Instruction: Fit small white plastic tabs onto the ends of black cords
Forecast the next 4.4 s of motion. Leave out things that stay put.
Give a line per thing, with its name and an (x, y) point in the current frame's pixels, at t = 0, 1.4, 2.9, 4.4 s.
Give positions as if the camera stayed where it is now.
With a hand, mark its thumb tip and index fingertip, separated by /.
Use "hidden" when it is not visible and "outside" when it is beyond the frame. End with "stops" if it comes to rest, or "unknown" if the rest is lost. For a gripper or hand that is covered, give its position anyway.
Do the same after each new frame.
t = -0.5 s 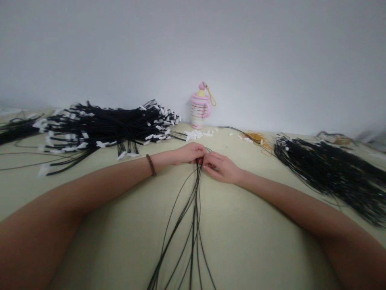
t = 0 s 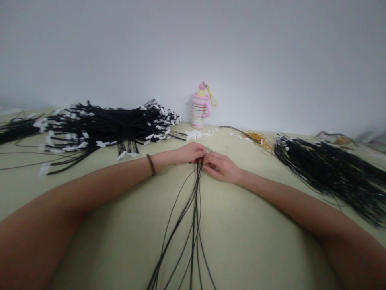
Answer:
right hand: (206, 168)/(205, 169) (206, 170)/(204, 170) (203, 173)/(199, 171) (225, 142)/(223, 144)

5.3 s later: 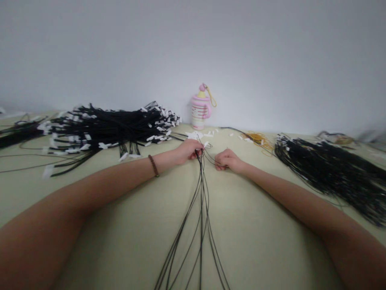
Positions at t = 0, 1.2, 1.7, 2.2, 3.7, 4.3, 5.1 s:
left hand: (204, 148)/(202, 151) (203, 145)/(201, 147) (205, 147)/(203, 151) (205, 146)/(202, 149) (206, 148)/(203, 152) (207, 148)/(204, 152) (210, 154)/(207, 158)
right hand: (219, 164)/(227, 166) (227, 157)/(232, 158) (223, 152)/(229, 156) (224, 148)/(230, 152) (220, 155)/(223, 160) (219, 156)/(219, 160) (215, 159)/(216, 163)

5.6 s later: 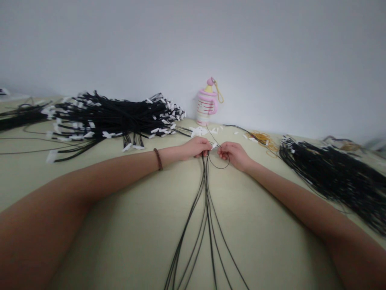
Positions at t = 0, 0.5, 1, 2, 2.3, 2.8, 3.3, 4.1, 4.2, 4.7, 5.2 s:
bunch of black cords: (205, 194) (205, 194) (206, 194) (199, 190) (198, 190) (199, 190) (199, 190) (198, 190) (197, 191) (191, 192) (191, 192)
left hand: (212, 149)/(211, 152) (212, 149)/(211, 151) (212, 147)/(210, 150) (205, 139)/(204, 140) (205, 138)/(204, 140) (205, 138)/(204, 140) (205, 138)/(204, 140) (205, 140)/(204, 142) (206, 142)/(205, 144) (208, 148)/(207, 151) (209, 149)/(207, 152)
right hand: (222, 150)/(220, 152) (232, 142)/(232, 142) (251, 138)/(251, 139) (228, 153)/(235, 158) (231, 151)/(235, 156) (231, 151)/(235, 157) (231, 151)/(234, 156) (225, 150)/(228, 156) (223, 149)/(225, 156) (219, 153)/(218, 159) (218, 154)/(217, 161)

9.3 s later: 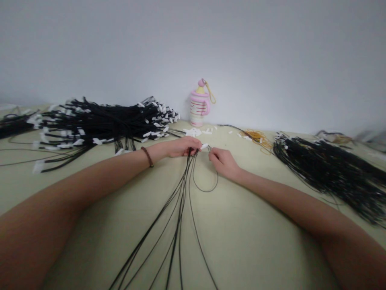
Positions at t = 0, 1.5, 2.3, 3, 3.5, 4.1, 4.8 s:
bunch of black cords: (182, 194) (173, 196) (171, 197) (170, 198) (166, 181) (157, 196) (182, 199)
left hand: (200, 148)/(198, 152) (200, 149)/(196, 153) (201, 151)/(197, 155) (201, 154)/(200, 158) (193, 128)/(190, 130) (201, 163)/(200, 166) (202, 153)/(200, 158)
right hand: (211, 154)/(211, 161) (212, 153)/(212, 161) (210, 156)/(211, 160) (208, 160)/(209, 164) (209, 155)/(205, 155) (219, 146)/(216, 139) (204, 164)/(199, 163)

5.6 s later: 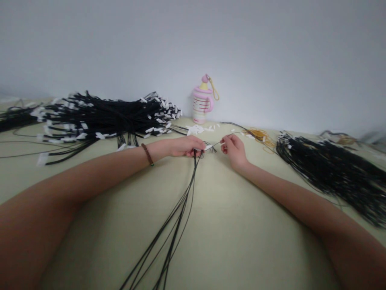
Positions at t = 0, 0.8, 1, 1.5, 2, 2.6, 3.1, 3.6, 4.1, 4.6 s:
right hand: (225, 137)/(225, 141) (211, 167)/(207, 169) (211, 165)/(202, 163) (203, 161)/(199, 157) (205, 157)/(202, 156) (208, 153)/(204, 152) (224, 139)/(220, 143) (246, 133)/(247, 135) (230, 141)/(228, 146) (214, 158)/(219, 164)

